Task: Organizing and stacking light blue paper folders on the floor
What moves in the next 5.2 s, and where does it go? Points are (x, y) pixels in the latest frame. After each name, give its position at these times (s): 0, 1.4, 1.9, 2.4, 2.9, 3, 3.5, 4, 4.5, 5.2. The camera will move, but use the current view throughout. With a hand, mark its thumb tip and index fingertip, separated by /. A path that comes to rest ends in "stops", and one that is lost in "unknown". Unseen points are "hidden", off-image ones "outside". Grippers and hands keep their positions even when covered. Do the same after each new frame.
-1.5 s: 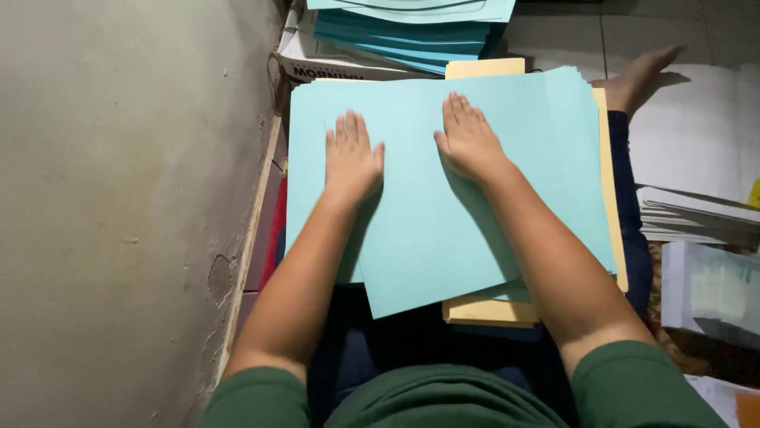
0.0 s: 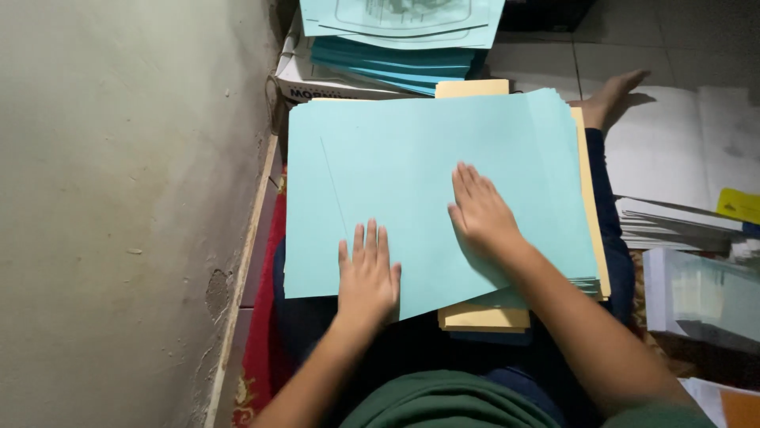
light blue paper folder: (410, 214) (414, 214) (422, 205) (392, 168) (428, 179) (420, 159) (417, 2) (399, 3) (399, 3) hidden
left hand: (397, 265)/(382, 230) (471, 213)/(480, 197) (445, 193)/(456, 182) (397, 211)/(406, 204) (436, 228)/(421, 259) (439, 221)/(431, 237) (430, 348)/(455, 355) (456, 305)/(431, 303) (318, 233)/(275, 220) (297, 229)/(283, 219)
right hand: (450, 208)/(455, 174) (485, 248)/(491, 239) (497, 238)/(512, 213) (513, 237)/(480, 212) (496, 242)/(495, 238) (493, 231)/(485, 246) (463, 16)/(465, 12) (478, 169)/(471, 167) (544, 241)/(576, 221) (568, 233)/(579, 229)

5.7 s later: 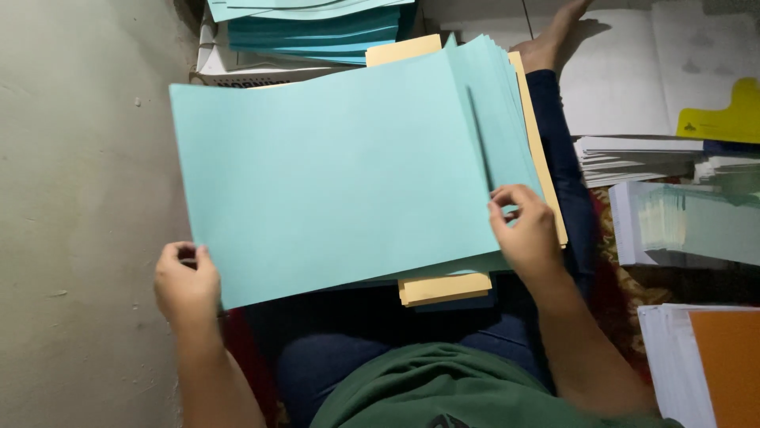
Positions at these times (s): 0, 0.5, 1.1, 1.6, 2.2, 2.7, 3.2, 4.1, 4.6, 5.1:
light blue paper folder: (338, 181) (319, 175) (320, 181) (318, 179) (319, 178) (316, 180) (323, 182) (321, 174) (324, 178) (319, 175)
left hand: (202, 253)/(195, 252) (447, 178)/(451, 142) (432, 163)/(425, 126) (428, 163)/(423, 127) (431, 164)/(423, 126) (431, 163)/(422, 127) (430, 164)/(421, 126) (430, 161)/(422, 124) (434, 165)/(426, 126) (444, 97)/(438, 63)
right hand: (490, 205)/(494, 207) (437, 226)/(443, 215) (439, 210)/(442, 173) (430, 154)/(431, 118) (429, 125)/(428, 95) (441, 190)/(438, 154) (422, 100)/(419, 68) (431, 128)/(429, 93) (440, 162)/(442, 128) (447, 217)/(450, 177)

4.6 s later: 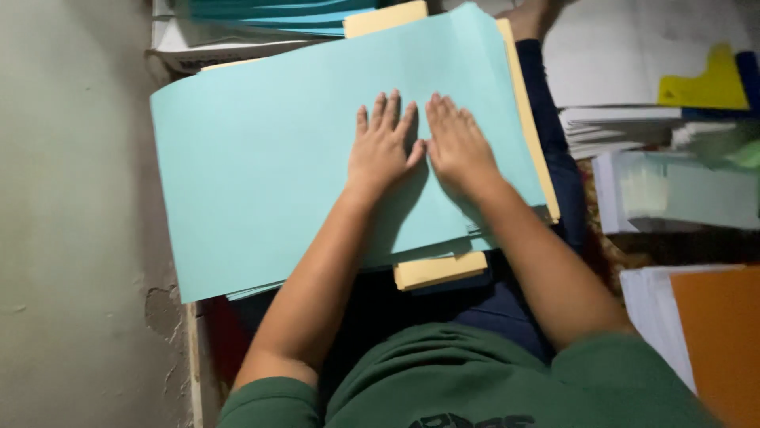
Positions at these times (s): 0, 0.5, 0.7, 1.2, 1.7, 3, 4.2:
light blue paper folder: (306, 164) (302, 160) (302, 163) (312, 159) (309, 158) (332, 173) (344, 187)
left hand: (423, 144)/(413, 103) (430, 71)/(422, 33) (422, 82)/(413, 45) (411, 146)/(410, 106) (414, 141)/(398, 105) (403, 233)/(412, 199) (275, 211)/(236, 184)
right hand: (429, 141)/(429, 104) (439, 198)/(441, 156) (438, 199)/(440, 156) (414, 106)/(413, 67) (418, 128)/(417, 91) (498, 166)/(504, 159) (407, 223)/(407, 178)

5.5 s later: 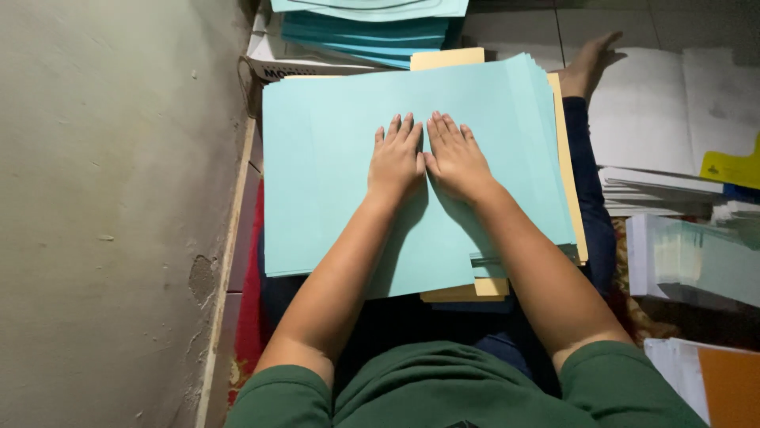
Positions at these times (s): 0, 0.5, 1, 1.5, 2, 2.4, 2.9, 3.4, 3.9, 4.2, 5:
left hand: (421, 155)/(420, 124) (420, 153)/(421, 122) (416, 153)/(413, 122) (418, 151)/(416, 118) (416, 153)/(413, 121) (418, 153)/(417, 122) (419, 151)/(420, 122) (429, 130)/(435, 101) (428, 149)/(428, 123) (424, 151)/(423, 124) (440, 129)/(433, 99)
right hand: (424, 156)/(429, 122) (434, 216)/(442, 177) (419, 128)/(423, 96) (444, 242)/(448, 202) (417, 128)/(424, 97) (437, 200)/(441, 165) (434, 183)/(439, 148) (440, 227)/(444, 190) (442, 207)/(443, 171) (428, 140)/(434, 110) (449, 263)/(448, 226)

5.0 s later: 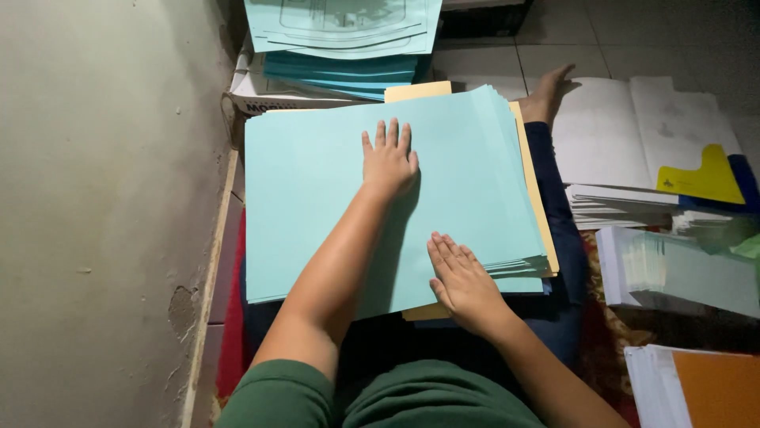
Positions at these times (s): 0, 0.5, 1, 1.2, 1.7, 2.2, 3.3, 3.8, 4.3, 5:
light blue paper folder: (370, 216) (370, 219) (370, 223) (368, 226) (361, 228) (353, 203) (384, 248) (342, 200) (380, 204) (366, 24)
left hand: (415, 155)/(407, 128) (407, 185)/(400, 157) (422, 325)/(412, 251) (402, 290)/(411, 253) (413, 316)/(419, 263) (383, 261)/(400, 232) (318, 219)/(328, 213) (354, 230)/(361, 246) (349, 234)/(351, 250) (359, 182)/(376, 180)
right hand: (431, 281)/(427, 245) (413, 203)/(411, 171) (399, 167)/(402, 140) (412, 216)/(414, 183) (436, 262)/(426, 238) (494, 224)/(474, 220) (466, 241)/(443, 218) (507, 231)/(452, 215) (460, 253)/(461, 249) (425, 70)/(429, 77)

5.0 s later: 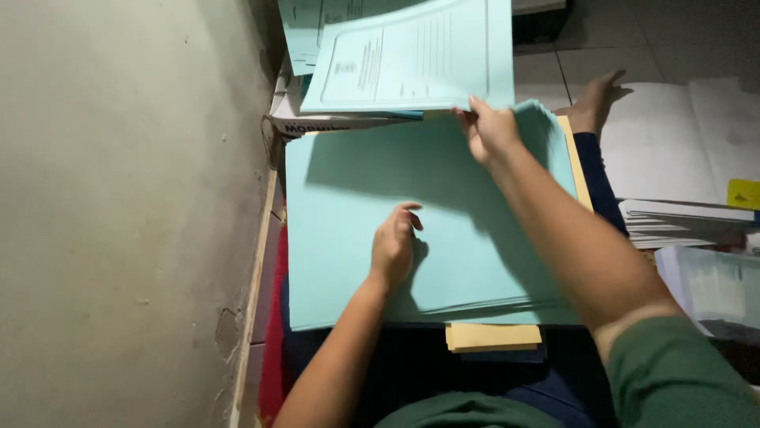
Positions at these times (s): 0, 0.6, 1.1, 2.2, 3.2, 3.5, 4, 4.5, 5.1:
light blue paper folder: (413, 59) (385, 36) (385, 36) (385, 36) (385, 36) hidden hidden hidden hidden
light blue paper folder: (427, 216) (427, 216) (452, 230) (433, 224) (408, 229) (379, 232) (398, 232) (378, 245) (368, 249)
left hand: (403, 217)/(420, 212) (425, 232)/(431, 220) (423, 236)/(429, 223) (291, 248)/(279, 239) (278, 257)/(272, 246) (242, 281)/(212, 260) (486, 224)/(487, 192) (465, 219)/(464, 190) (463, 215)/(459, 186)
right hand: (469, 96)/(472, 103) (473, 199)/(464, 191) (548, 243)/(568, 209) (570, 237)/(569, 220) (553, 273)/(551, 219) (522, 276)/(519, 221) (488, 282)/(486, 242) (483, 285)/(474, 250) (470, 271)/(472, 234)

